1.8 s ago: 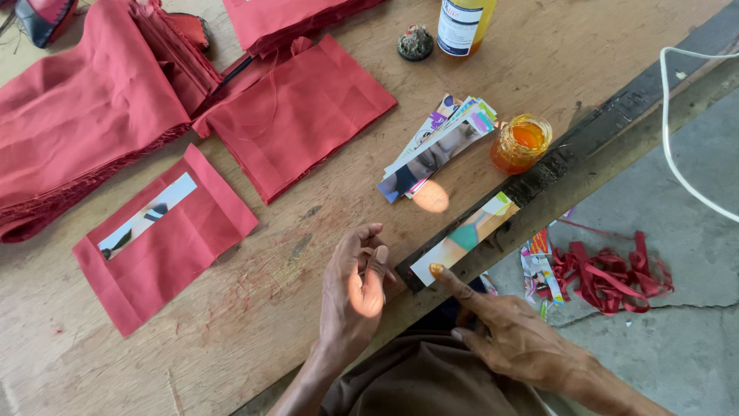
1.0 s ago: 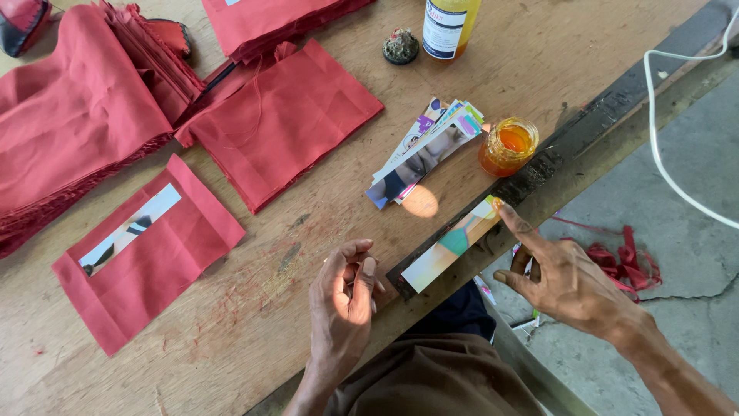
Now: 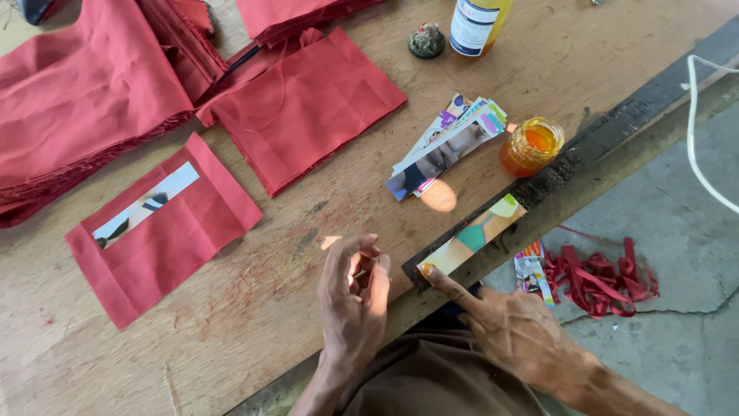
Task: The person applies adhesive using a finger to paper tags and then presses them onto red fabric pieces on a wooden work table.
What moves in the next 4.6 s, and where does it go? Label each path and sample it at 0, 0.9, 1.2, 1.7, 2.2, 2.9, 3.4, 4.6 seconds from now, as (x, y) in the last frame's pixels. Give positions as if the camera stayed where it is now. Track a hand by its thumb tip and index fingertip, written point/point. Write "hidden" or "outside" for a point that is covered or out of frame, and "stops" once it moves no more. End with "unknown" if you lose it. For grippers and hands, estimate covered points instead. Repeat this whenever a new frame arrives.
paper tag with teal and cream print: (471, 238) (471, 238) (471, 238) (471, 238) (473, 235) (481, 262) (584, 195) (527, 226)
left hand: (384, 260)/(377, 242) (437, 293)/(433, 274) (438, 292)/(436, 273) (440, 290)/(435, 275) (437, 301)/(427, 275) (424, 294)/(414, 265) (444, 293)/(409, 238) (193, 199)/(147, 173)
right hand: (476, 318)/(432, 259) (541, 272)/(519, 215) (498, 292)/(494, 231) (457, 293)/(454, 252) (456, 295)/(453, 251) (472, 264)/(480, 256) (613, 211)/(618, 204) (539, 239)/(560, 235)

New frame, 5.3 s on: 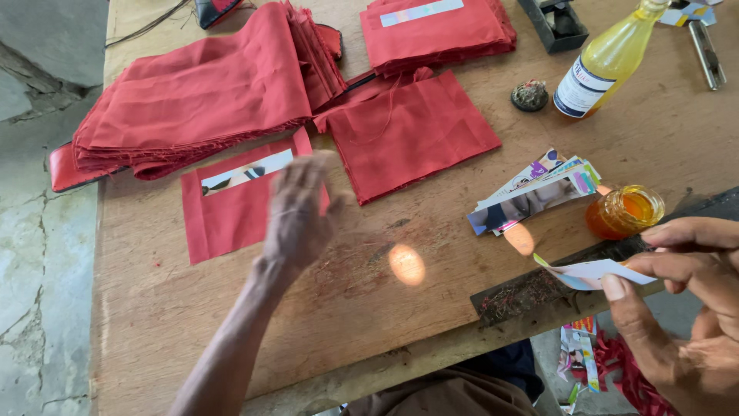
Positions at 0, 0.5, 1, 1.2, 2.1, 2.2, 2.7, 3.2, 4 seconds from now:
paper tag with teal and cream print: (593, 274) (582, 269) (579, 271) (575, 271) (589, 275) (580, 276) (538, 274) stops
red fabric piece: hidden (417, 128) (424, 129) (419, 131) (426, 177) (413, 215) (389, 266) (393, 269) (383, 270)
left hand: (345, 198)/(330, 156) (383, 175)/(390, 154) (377, 164)/(381, 140) (387, 173)/(380, 143) (382, 250)/(406, 224) (370, 293)/(398, 264) (344, 372)/(363, 343) (305, 262)/(290, 250) (301, 253)/(281, 232)
right hand: (608, 278)/(626, 273) (595, 277)/(614, 261) (590, 279)/(611, 257) (588, 279)/(608, 256) (604, 284)/(626, 274) (598, 289)/(620, 276) (553, 282)/(569, 271) (548, 285)/(561, 272) (545, 283)/(560, 268)

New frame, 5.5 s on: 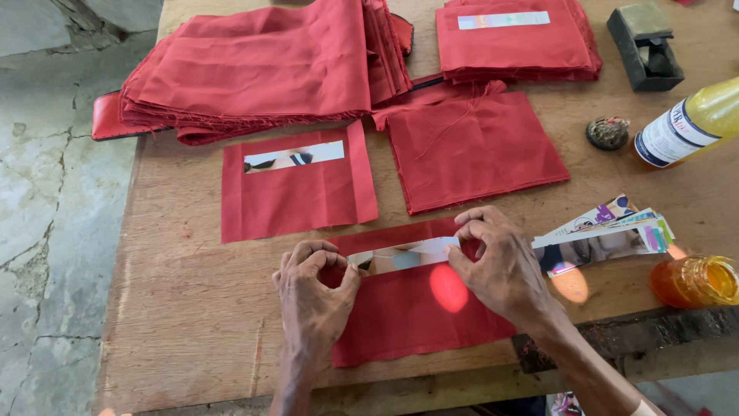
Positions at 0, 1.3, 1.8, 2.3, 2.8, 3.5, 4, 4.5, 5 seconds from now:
left hand: (357, 270)/(347, 269) (358, 267)/(348, 267) (350, 263)/(316, 237) (282, 251)/(238, 234) (299, 252)/(254, 233) (366, 267)/(309, 222) (437, 302)/(425, 238) (357, 293)/(313, 256) (354, 289)/(311, 248)
right hand: (449, 251)/(460, 245) (448, 247)/(458, 243) (532, 216)/(541, 176) (544, 254)/(571, 213) (538, 257)/(560, 211) (391, 295)/(394, 244) (465, 285)/(482, 229) (471, 280)/(482, 225) (445, 281)/(460, 226)

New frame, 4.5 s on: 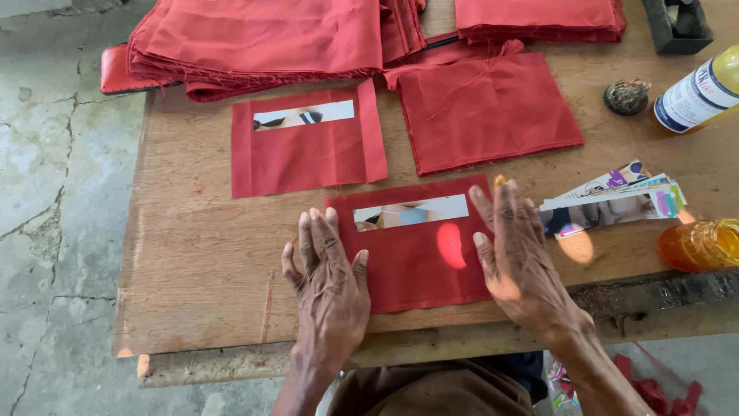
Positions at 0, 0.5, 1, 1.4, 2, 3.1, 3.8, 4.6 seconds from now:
paper tag with teal and cream print: (411, 213) (411, 213) (417, 217) (402, 250) (402, 234) (513, 192) (396, 160) (313, 137)
red fabric piece: (416, 245) (416, 245) (426, 259) (420, 312) (404, 273) (541, 232) (458, 255) (321, 178)
left hand: (360, 253)/(316, 213) (357, 248)/(314, 205) (352, 229)/(311, 173) (395, 276)/(266, 164) (363, 221)/(265, 121) (429, 224)/(405, 127) (417, 265)/(441, 234) (236, 166)/(194, 104)
right hand: (474, 239)/(488, 183) (448, 242)/(465, 186) (452, 236)/(455, 159) (423, 253)/(376, 152) (417, 243)/(399, 118) (608, 178)/outside (470, 248)/(449, 107) (407, 141)/(437, 57)

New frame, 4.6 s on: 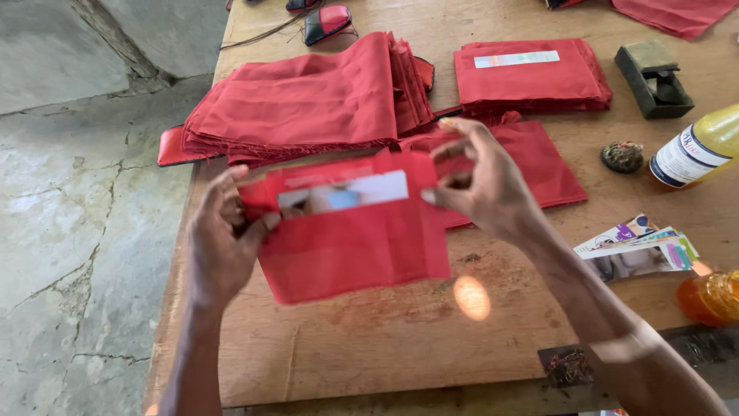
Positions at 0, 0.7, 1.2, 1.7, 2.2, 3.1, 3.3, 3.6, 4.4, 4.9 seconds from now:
paper tag with teal and cream print: (343, 194) (329, 175) (342, 174) stops
red fabric piece: (350, 229) (329, 205) stops
paper tag with dark grey and blue print: (627, 263) (627, 263) (627, 263) (618, 255) (627, 240) (611, 222) (618, 223) (676, 247) (627, 347) (622, 350)
left hand: (276, 220)/(246, 170) (292, 192)/(257, 130) (371, 170)/(366, 142) (590, 278)/(575, 251) (600, 267)/(596, 240) (582, 222)/(595, 218) (587, 222)/(614, 207) (645, 266)/(665, 257) (634, 350)/(658, 340) (635, 355)/(662, 345)
right hand: (425, 196)/(447, 128) (393, 218)/(378, 173) (477, 279)/(465, 234) (647, 358)/(652, 278) (723, 338)/outside (724, 341)/outside (732, 350)/outside outside outside outside/(715, 343)

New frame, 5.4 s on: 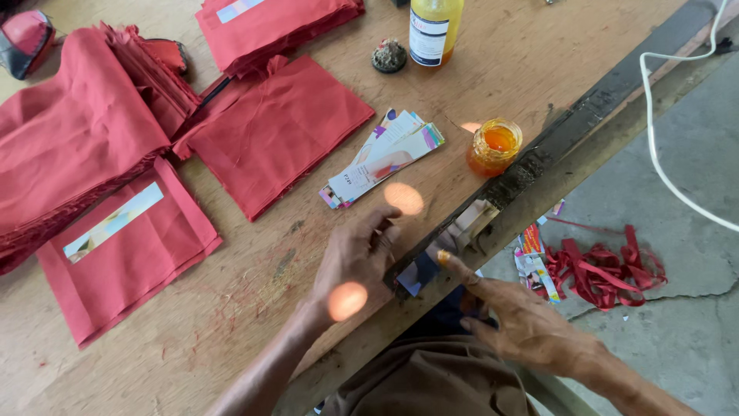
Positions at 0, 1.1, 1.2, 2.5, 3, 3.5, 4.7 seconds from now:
paper tag with dark grey and blue print: (448, 246) (448, 246) (448, 246) (448, 246) (448, 246) (448, 246) (464, 241)
left hand: (398, 231)/(399, 211) (379, 224)/(387, 216) (377, 224)/(386, 215) (371, 224)/(380, 215) (356, 226)/(361, 217) (404, 306)/(400, 277) (425, 298)/(418, 282)
right hand: (463, 330)/(444, 245) (480, 276)/(489, 194) (476, 276)/(482, 193) (464, 310)/(419, 269) (457, 323)/(407, 277) (456, 321)/(414, 269) (433, 294)/(427, 264)

